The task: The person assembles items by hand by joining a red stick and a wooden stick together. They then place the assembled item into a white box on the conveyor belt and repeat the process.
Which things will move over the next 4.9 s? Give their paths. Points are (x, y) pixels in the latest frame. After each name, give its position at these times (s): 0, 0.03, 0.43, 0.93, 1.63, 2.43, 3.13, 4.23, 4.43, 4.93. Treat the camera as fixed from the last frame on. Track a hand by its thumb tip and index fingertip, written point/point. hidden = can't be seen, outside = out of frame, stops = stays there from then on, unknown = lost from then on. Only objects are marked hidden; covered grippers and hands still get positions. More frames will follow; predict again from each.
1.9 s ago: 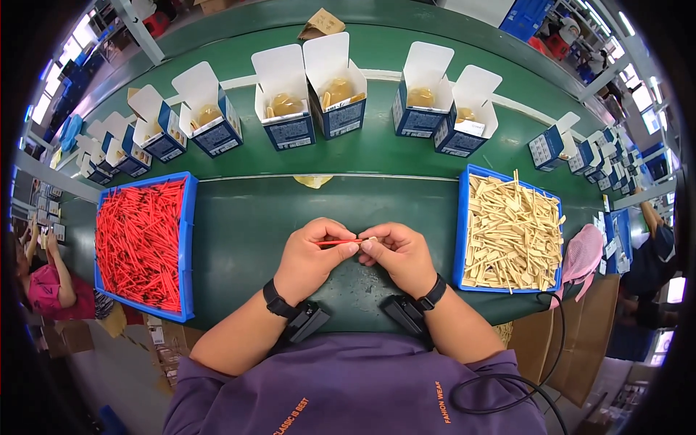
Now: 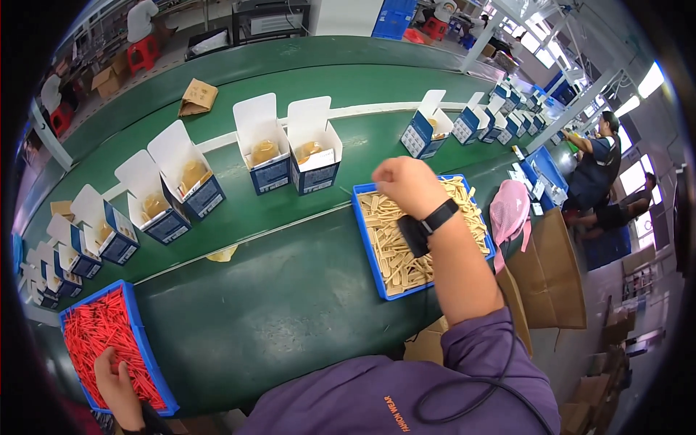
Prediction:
wooden stick: hidden hidden hidden (287, 316) (295, 343) (292, 328) (299, 203) hidden hidden hidden
red stick: hidden hidden hidden hidden hidden (261, 320) (294, 201) hidden hidden hidden
open white and blue box: (315, 160) (315, 160) (315, 160) (315, 160) (315, 160) (315, 160) (315, 160) (273, 191) (279, 186) (253, 188)
left hand: (129, 378)/(122, 367) (124, 383)/(115, 371) (124, 374)/(117, 361) (124, 384)/(117, 382) (132, 385)/(130, 383) (256, 342)/(256, 342) (277, 314)/(279, 307) (276, 320)/(278, 309) (283, 317)/(284, 306) (149, 344)/(140, 330)
right hand: (375, 186)/(372, 179) (390, 190)/(386, 183) (396, 200)/(387, 198) (284, 306)/(278, 298) (290, 322)/(287, 318) (293, 307)/(291, 304) (313, 191)/(315, 187) (259, 200)/(264, 199) (270, 201)/(276, 206) (406, 176)/(405, 166)

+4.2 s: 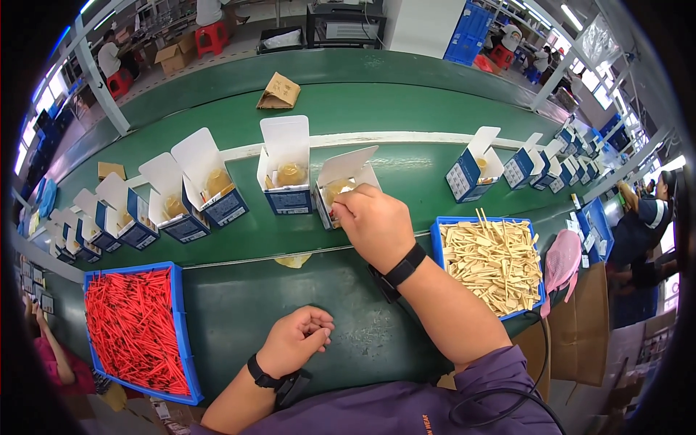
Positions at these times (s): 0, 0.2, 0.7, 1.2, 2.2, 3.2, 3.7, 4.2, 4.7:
wooden stick: hidden hidden hidden hidden (372, 327) (358, 318) (458, 166) hidden hidden
red stick: hidden hidden hidden hidden (190, 315) (353, 311) (457, 162) hidden hidden
red stick: hidden hidden hidden hidden hidden (340, 339) (350, 309) (344, 303) (336, 298)
open white and blue box: (346, 198) (356, 193) (289, 197) stops
open white and blue box: (474, 172) (474, 172) (474, 172) (474, 172) (474, 172) (474, 172) (474, 172) (448, 172) (438, 161)
left hand: (325, 331)/(328, 321) (333, 330)/(336, 318) (176, 332)/(169, 314) (145, 327)/(145, 318) (189, 336)/(189, 329) (346, 320)/(350, 321) (338, 316)/(342, 314) (329, 309)/(334, 308) (325, 303)/(329, 303)
right hand: (338, 206)/(342, 206) (346, 209)/(350, 215) (481, 207)/(480, 197) (491, 207)/(493, 200) (373, 313)/(368, 308) (367, 296)/(364, 293) (471, 156)/(474, 158) (450, 170)/(452, 176) (438, 167)/(440, 168)

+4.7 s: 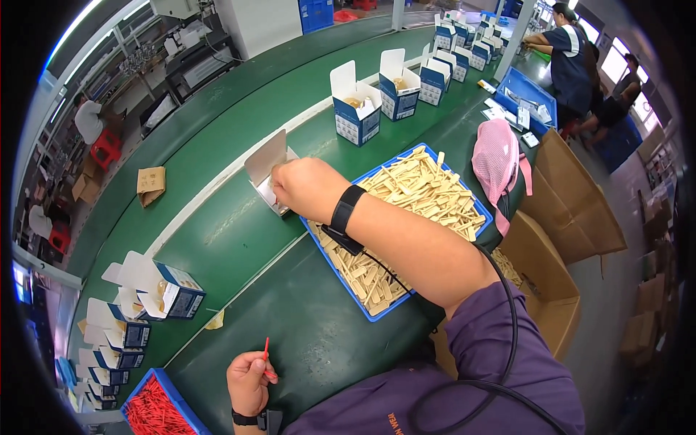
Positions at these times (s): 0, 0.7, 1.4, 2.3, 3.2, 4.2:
red stick: (266, 349) (279, 351) (266, 354) (269, 363) (268, 358) (273, 341)
red stick: (279, 377) (283, 379) (258, 374) (263, 369) hidden hidden
open white and blue box: (272, 183) (222, 238) stops
left hand: (259, 358)/(264, 355) (272, 364)/(278, 358) (257, 362)/(255, 358) (249, 353)/(252, 349) (253, 352)/(251, 346) (265, 360)/(272, 359)
right hand: (278, 187)/(283, 185) (291, 295)/(289, 284) (359, 295)/(365, 285) (288, 342)/(284, 337) (262, 344)/(262, 343) (278, 326)/(284, 323)

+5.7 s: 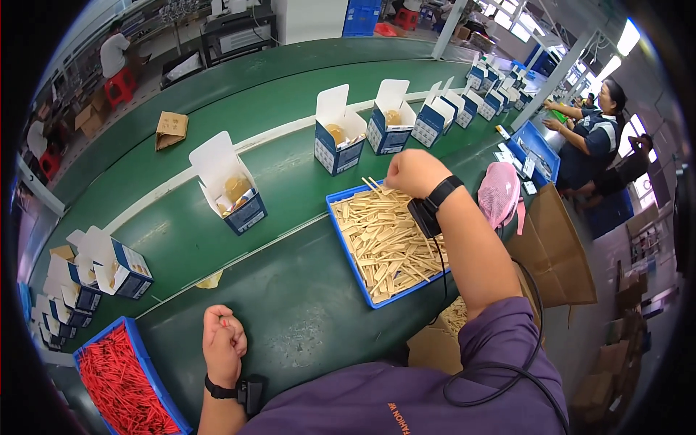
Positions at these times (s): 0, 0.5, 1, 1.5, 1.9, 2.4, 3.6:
red stick: (225, 324) (238, 322) (252, 320) (250, 313) (249, 307) (283, 260) hidden
wooden stick: hidden hidden (291, 348) (260, 318) (260, 310) (284, 266) hidden
open white and blue box: (390, 125) (390, 125) (390, 125) (390, 125) (390, 125) (390, 125) (354, 142)
left hand: (227, 319)/(228, 313) (232, 341)/(237, 334) (258, 326)/(267, 314) (244, 313)/(246, 305) (241, 316)/(240, 304) (250, 323)/(243, 307) (251, 329)/(247, 318)
right hand: (391, 181)/(395, 177) (377, 182)/(376, 178) (285, 330)/(284, 329) (266, 306)/(265, 307) (261, 301)/(263, 303) (305, 251)/(305, 249) (352, 147)/(352, 151)

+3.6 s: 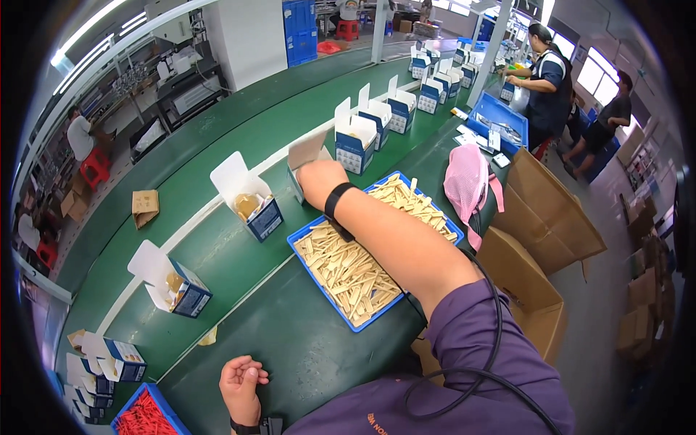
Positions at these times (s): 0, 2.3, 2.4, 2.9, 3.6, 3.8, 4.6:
red stick: hidden hidden hidden hidden (253, 343) (258, 345) (261, 360)
wooden stick: hidden hidden hidden hidden (258, 345) (264, 346) (265, 359)
open white and blue box: (309, 171) (283, 188) stops
right hand: (307, 178)/(308, 180) (333, 207)/(330, 206) (341, 201)/(337, 198) (351, 220)/(350, 217) (258, 341)/(256, 341) (260, 340)/(257, 339) (263, 353)/(261, 349)

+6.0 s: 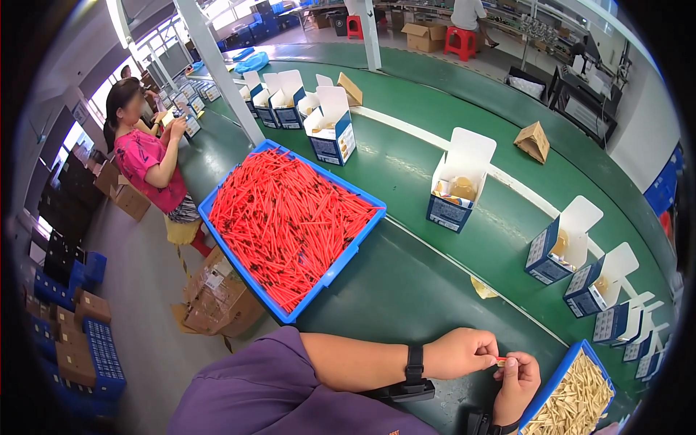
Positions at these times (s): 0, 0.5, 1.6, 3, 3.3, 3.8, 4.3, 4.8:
red stick: (501, 360) (499, 363) (616, 294) hidden hidden hidden hidden hidden
wooden stick: (502, 364) (500, 367) (614, 297) hidden hidden hidden hidden hidden
wooden stick: hidden hidden hidden hidden (510, 325) (487, 334) (488, 331) (488, 350)
red stick: hidden hidden hidden hidden hidden (444, 249) (481, 289) (481, 315)
left hand: (492, 360)/(489, 359) (491, 364)/(487, 362) (474, 306)/(477, 308) (294, 217)/(299, 206) (289, 214)/(293, 208) (441, 268)/(446, 262) (475, 297)/(479, 296) (484, 324)/(486, 321)

